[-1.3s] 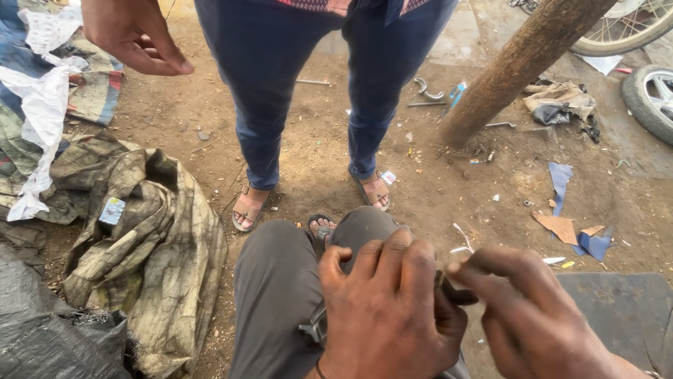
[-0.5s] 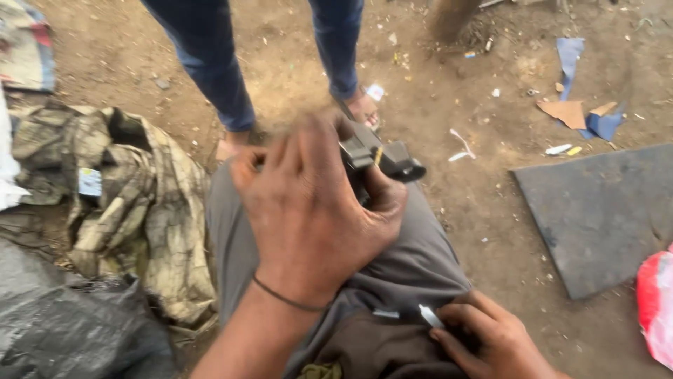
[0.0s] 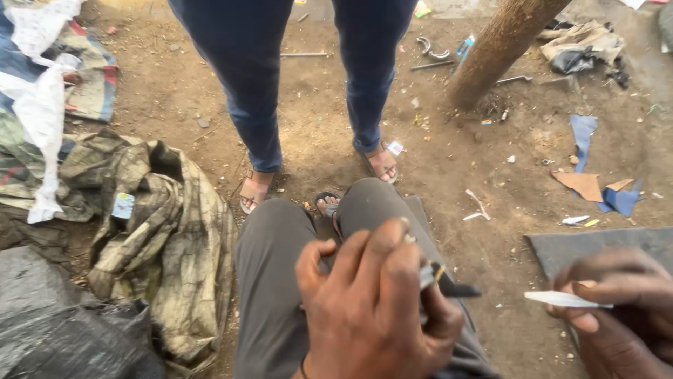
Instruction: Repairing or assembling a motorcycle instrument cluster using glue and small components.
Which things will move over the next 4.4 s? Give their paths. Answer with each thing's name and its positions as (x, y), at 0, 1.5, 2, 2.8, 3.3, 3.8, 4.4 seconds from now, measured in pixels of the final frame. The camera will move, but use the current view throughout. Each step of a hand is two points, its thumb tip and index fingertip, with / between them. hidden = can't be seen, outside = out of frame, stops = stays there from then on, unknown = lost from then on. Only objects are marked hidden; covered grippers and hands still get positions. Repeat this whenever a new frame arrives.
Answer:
black motorcycle instrument cluster: (384, 286) (372, 295) (378, 299) (379, 297) (376, 297) (363, 298) (363, 302)
small white glue tube: (568, 300) (510, 259) (489, 272) (484, 280) (494, 289) (511, 279) (508, 275)
left hand: (420, 285)/(410, 247) (433, 285)/(422, 262) (427, 283)/(421, 263) (435, 291)/(418, 267) (445, 282)/(424, 254) (447, 289)/(422, 251) (445, 273)/(422, 247)
right hand: (578, 301)/(585, 278) (518, 269)/(519, 249) (499, 282)/(490, 259) (496, 286)/(491, 264) (493, 281)/(497, 262) (514, 281)/(521, 266) (507, 278)/(515, 261)

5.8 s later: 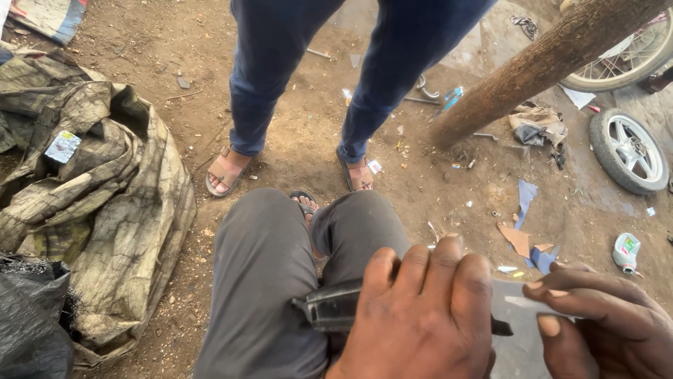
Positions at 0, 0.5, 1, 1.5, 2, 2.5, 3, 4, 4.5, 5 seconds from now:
black motorcycle instrument cluster: (384, 307) (378, 296) (375, 295) (377, 297) (377, 294) (372, 292) (387, 254) (414, 234) stops
small white glue tube: (538, 306) (516, 298) (500, 285) (500, 280) (498, 279) (492, 276) (552, 284) (482, 297) (482, 282) (479, 283)
left hand: (478, 311)/(470, 251) (453, 293)/(459, 241) (451, 291)/(459, 230) (453, 292)/(454, 237) (457, 280)/(455, 232) (450, 274)/(447, 236) (436, 258)/(426, 211) (375, 173)/(371, 141) (382, 175)/(369, 146) (383, 176)/(361, 150)
right hand: (547, 309)/(558, 295) (523, 305)/(524, 285) (501, 290)/(503, 270) (496, 284)/(500, 267) (497, 282)/(503, 266) (488, 276)/(499, 265) (557, 292)/(567, 283) (480, 301)/(477, 296) (481, 286)/(476, 282) (480, 289)/(477, 282)

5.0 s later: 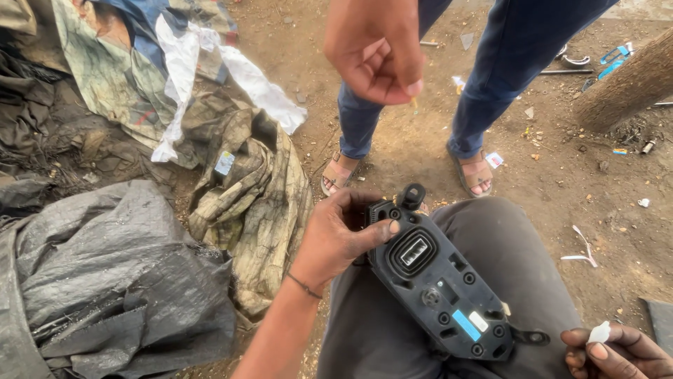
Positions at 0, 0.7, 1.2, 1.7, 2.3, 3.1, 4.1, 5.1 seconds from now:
black motorcycle instrument cluster: (440, 282) (421, 277) (419, 275) (405, 274) (381, 263) (387, 270) (400, 253) (428, 247)
small white glue tube: (599, 334) (611, 339) (630, 337) (511, 283) (376, 257) (379, 257) hidden (541, 293)
left hand: (394, 228)/(381, 199) (380, 254)/(380, 206) (354, 257)/(363, 212) (329, 257)/(345, 208) (334, 262)/(342, 211) (343, 274)/(348, 222) (375, 319)/(359, 289) (462, 165)/(452, 85)
right hand: (601, 343)/(597, 332) (611, 352)/(612, 343) (624, 347)/(623, 347) (548, 278)/(552, 263) (388, 264)/(379, 247) (393, 264)/(386, 245) (650, 290)/(634, 285) (561, 304)/(551, 293)

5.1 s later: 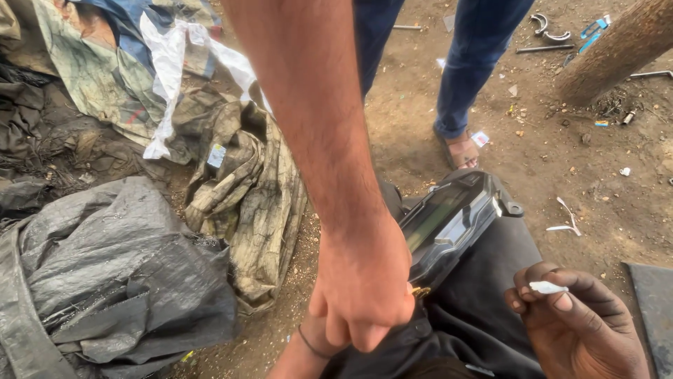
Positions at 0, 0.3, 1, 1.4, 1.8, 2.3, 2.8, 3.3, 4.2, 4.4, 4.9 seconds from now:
black motorcycle instrument cluster: (447, 232) (446, 221) (463, 226) (460, 216) (440, 234) (436, 232) (433, 235) (431, 233) (427, 232) stops
small white glue tube: (547, 287) (540, 287) (518, 305) (497, 301) (482, 301) (463, 300) (458, 300) (448, 297) (442, 293) (442, 291) (450, 289)
left hand: (488, 152)/(489, 68) (486, 168)/(488, 99) (384, 279)/(382, 253) (405, 290)/(402, 251) (402, 294)/(422, 286) (403, 300)/(411, 286) (402, 300)/(406, 284) (403, 297)/(408, 286) stops
right hand: (567, 299)/(557, 288) (556, 303)/(548, 290) (529, 319)/(528, 307) (503, 310)/(509, 296) (493, 313)/(499, 304) (475, 310)/(480, 300) (466, 309)/(471, 295) (459, 304)/(459, 289) (459, 302)/(457, 287) (457, 300)/(455, 285) (466, 298)/(462, 282)

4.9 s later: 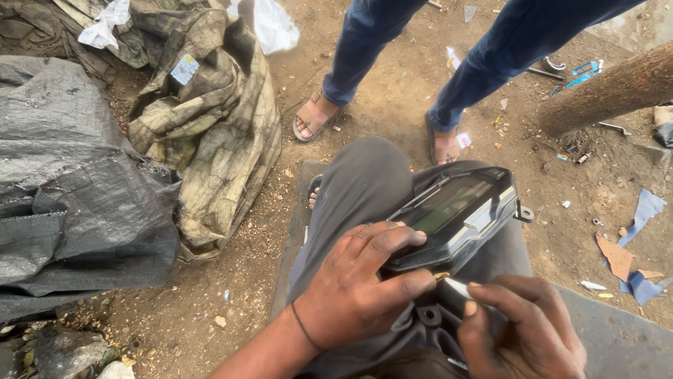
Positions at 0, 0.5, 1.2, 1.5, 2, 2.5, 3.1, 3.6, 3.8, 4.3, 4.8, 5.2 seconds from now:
small white glue tube: (461, 288) (465, 288) (453, 282) (483, 282) (457, 281) (480, 284) (473, 284) (458, 279) (456, 278) (458, 278) (470, 277) (456, 275)
left hand: (417, 291)/(425, 280) (418, 290)/(427, 279) (412, 287)/(416, 272) (415, 287)/(419, 270) (420, 288)/(421, 268) (414, 288)/(420, 265) (417, 286)/(424, 264) (418, 285)/(425, 265) stops
right hand: (475, 299)/(478, 284) (480, 298)/(484, 285) (465, 293)/(466, 277) (494, 288)/(495, 276) (471, 293)/(472, 277) (501, 287)/(499, 274) (492, 290)/(489, 277) (474, 286)/(471, 271) (472, 286)/(470, 271) (480, 284)/(472, 269) (487, 286)/(481, 272) (472, 282)/(467, 268)

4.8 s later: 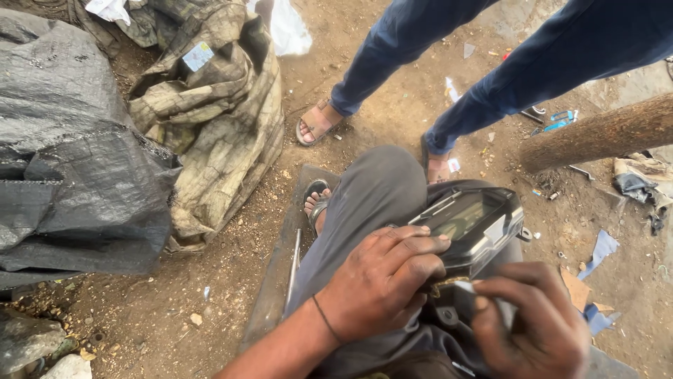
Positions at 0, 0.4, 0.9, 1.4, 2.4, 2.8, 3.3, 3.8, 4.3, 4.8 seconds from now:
black motorcycle instrument cluster: (463, 232) (463, 231) (464, 230) (463, 233) (462, 233) (469, 232) (469, 233) (477, 232) (468, 230) (438, 224)
small white glue tube: (469, 287) (456, 284) (456, 280) (457, 281) (472, 278) (481, 280) (477, 279) (491, 282) (586, 320) (635, 352)
left hand: (422, 291)/(436, 267) (424, 288)/(436, 266) (424, 292)/(436, 262) (422, 295)/(438, 260) (418, 290)/(430, 267) (418, 285)/(429, 264) (417, 280)/(425, 264) (418, 282)/(428, 261) (420, 268)/(432, 208) (395, 258)/(401, 205)
right hand: (484, 298)/(480, 283) (470, 292)/(467, 278) (467, 290)/(458, 269) (465, 288)/(454, 262) (483, 281)/(475, 258) (486, 283)/(484, 269) (485, 285)/(483, 272) (492, 289)/(497, 275) (583, 346)/(600, 330) (535, 265)/(556, 235)

